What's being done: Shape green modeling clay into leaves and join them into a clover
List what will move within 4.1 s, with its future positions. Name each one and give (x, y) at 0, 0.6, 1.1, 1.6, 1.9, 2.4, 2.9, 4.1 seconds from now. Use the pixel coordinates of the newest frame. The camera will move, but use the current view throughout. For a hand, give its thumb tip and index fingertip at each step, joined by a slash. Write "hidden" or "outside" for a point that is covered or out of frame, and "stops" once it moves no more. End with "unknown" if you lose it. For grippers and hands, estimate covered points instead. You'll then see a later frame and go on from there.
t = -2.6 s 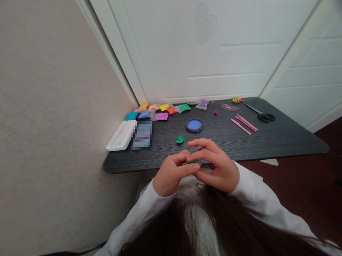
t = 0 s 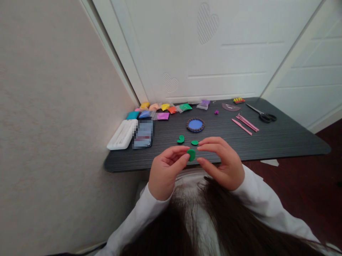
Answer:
left hand: (190, 157)/(189, 149) (193, 156)/(191, 151) (192, 155)/(191, 150) (193, 158)/(193, 156) (192, 158)/(192, 156) (196, 159)/(196, 159) (196, 159)/(196, 158) (191, 154)/(189, 151)

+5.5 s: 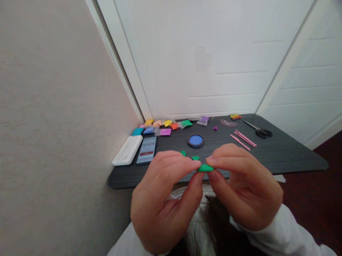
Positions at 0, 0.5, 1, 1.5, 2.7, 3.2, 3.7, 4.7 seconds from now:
green clay leaf: (205, 169) (209, 176) (208, 176) (203, 169) (207, 152) (207, 152) (208, 152) hidden
bag of green clay: (185, 124) (185, 124) (185, 124) (185, 124) (185, 124) (185, 124) (180, 117) (184, 143)
right hand: (210, 176)/(209, 164) (212, 182)/(213, 174) (211, 181)/(213, 173) (206, 175)/(205, 167) (208, 151)/(207, 149) (209, 151)/(207, 149) (212, 147)/(210, 146) (206, 164)/(197, 151)

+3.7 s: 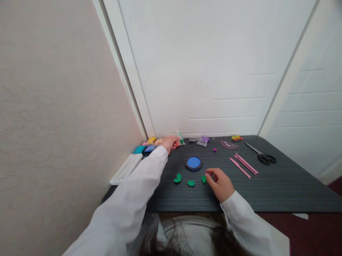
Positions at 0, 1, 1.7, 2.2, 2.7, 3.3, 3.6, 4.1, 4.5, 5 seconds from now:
bag of green clay: (181, 138) (174, 173) (171, 176) (173, 171) (176, 187) (174, 193) (174, 195) (163, 168) (172, 165) (161, 177)
small bit of green clay: hidden hidden hidden hidden hidden hidden hidden (197, 177) (200, 179) (192, 183)
left hand: (180, 134)/(181, 133) (172, 202)/(176, 201) (171, 198)/(175, 203) (176, 196)/(177, 205) (180, 197)/(174, 168) (176, 198)/(174, 183) (178, 198)/(175, 183) (167, 165)/(164, 161) (171, 163)/(168, 157) (181, 179)/(184, 175)
right hand: (208, 174)/(206, 172) (183, 207)/(175, 194) (178, 212)/(171, 198) (184, 192)/(179, 194) (192, 187)/(194, 188) (187, 199)/(183, 191) (187, 200)/(183, 198) (197, 185)/(198, 178) (201, 177)/(200, 180) (192, 187)/(192, 187)

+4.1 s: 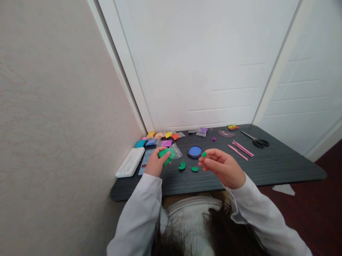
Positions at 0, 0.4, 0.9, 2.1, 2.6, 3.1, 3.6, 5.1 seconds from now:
small bit of green clay: (204, 154) (205, 158) (199, 161) (197, 170) stops
left hand: (172, 151)/(169, 149) (174, 152)/(171, 147) (189, 159)/(190, 157) (196, 172)/(196, 174) (195, 173)/(196, 171) (195, 172)/(200, 167) (192, 172)/(201, 171) (194, 172)/(201, 174)
right hand: (205, 160)/(205, 156) (207, 155)/(206, 160) (200, 164)/(199, 165) (201, 173)/(196, 170) (201, 173)/(196, 172) (201, 170)/(201, 169) (199, 172)/(199, 164) (200, 175)/(199, 171)

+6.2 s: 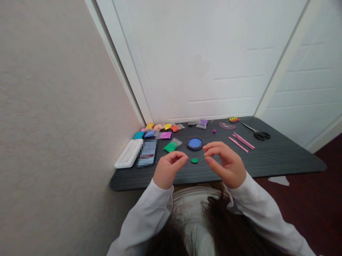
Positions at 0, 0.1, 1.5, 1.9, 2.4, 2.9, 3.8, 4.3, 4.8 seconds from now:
left hand: (188, 158)/(187, 159) (185, 159)/(184, 160) (194, 158)/(196, 159) (192, 158)/(193, 158) (188, 158)/(186, 157) stops
right hand: (207, 160)/(204, 157) (210, 156)/(208, 155) (199, 161)/(195, 159) (200, 160)/(196, 159) (209, 151)/(208, 151) (211, 153)/(211, 154) (211, 154)/(210, 155) (211, 153)/(210, 154) (212, 152)/(210, 152)

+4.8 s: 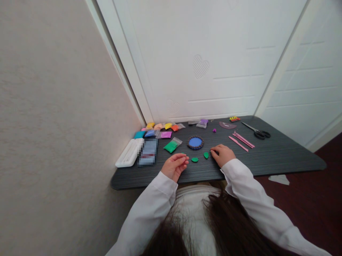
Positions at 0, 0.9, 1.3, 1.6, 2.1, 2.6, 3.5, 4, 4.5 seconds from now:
left hand: (186, 159)/(185, 156) (186, 159)/(185, 155) (186, 159)/(186, 155) (187, 159)/(186, 156) (187, 159)/(186, 157) (186, 158)/(185, 157) (189, 156)/(188, 158) (191, 156)/(193, 159) (182, 153)/(180, 152)
right hand: (212, 151)/(210, 151) (212, 150)/(211, 150) (212, 150)/(211, 150) (212, 150)/(210, 149) (212, 149)/(210, 149) (212, 149)/(210, 148) (193, 161)/(191, 156) (196, 159)/(193, 156) (211, 149)/(211, 147)

